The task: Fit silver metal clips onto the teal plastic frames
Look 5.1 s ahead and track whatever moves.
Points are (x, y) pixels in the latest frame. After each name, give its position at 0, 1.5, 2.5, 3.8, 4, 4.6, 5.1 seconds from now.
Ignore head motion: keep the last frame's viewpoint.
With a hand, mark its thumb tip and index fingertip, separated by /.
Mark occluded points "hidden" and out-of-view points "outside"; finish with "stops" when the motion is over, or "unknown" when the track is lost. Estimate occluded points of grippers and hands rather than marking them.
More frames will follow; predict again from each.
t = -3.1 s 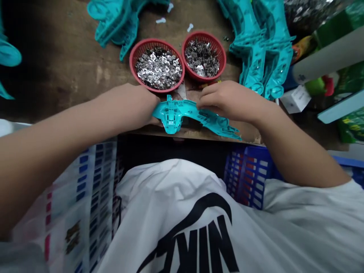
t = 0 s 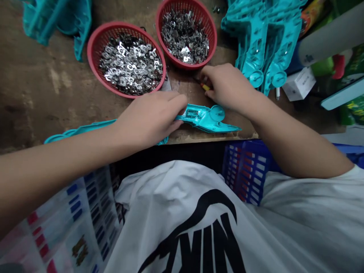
red and yellow screwdriver: (205, 86) (208, 109) (202, 113) (212, 103) (210, 103) (206, 110) (221, 83)
right hand: (198, 88)/(196, 81) (215, 108)/(206, 110) (210, 109)/(200, 110) (212, 93)/(204, 93) (207, 96)/(197, 90) (206, 106)/(200, 106) (217, 76)/(212, 62)

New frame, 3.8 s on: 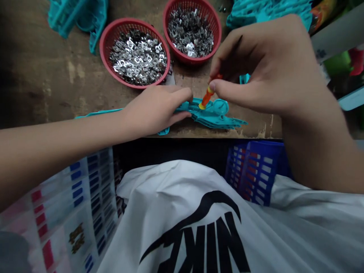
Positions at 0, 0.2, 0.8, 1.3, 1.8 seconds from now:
red and yellow screwdriver: (212, 89) (210, 89) (206, 99) (224, 75) (209, 70)
left hand: (185, 110)/(187, 106) (185, 110)/(189, 108) (186, 111)/(183, 111) (187, 112)/(198, 110) (182, 94)/(185, 82)
right hand: (212, 79)/(205, 81) (207, 83)/(198, 78) (207, 96)/(202, 96) (220, 69)/(216, 56) (188, 125)/(166, 86)

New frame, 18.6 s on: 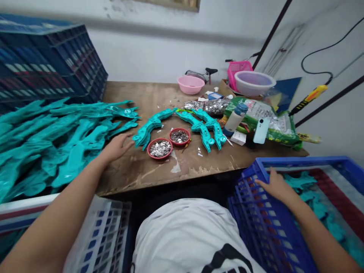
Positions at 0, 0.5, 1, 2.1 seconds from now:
blue plastic crate: (307, 212) outside (328, 229) (283, 172)
right hand: (257, 173)/(267, 166) (257, 182)/(257, 180) (246, 187)/(250, 189) (184, 170)/(182, 169)

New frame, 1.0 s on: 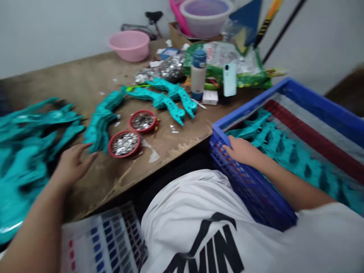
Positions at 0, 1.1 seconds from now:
blue plastic crate: (293, 152) (254, 116)
left hand: (97, 154)/(95, 147) (108, 121)/(100, 120)
right hand: (224, 145)/(229, 144) (157, 156)/(156, 155)

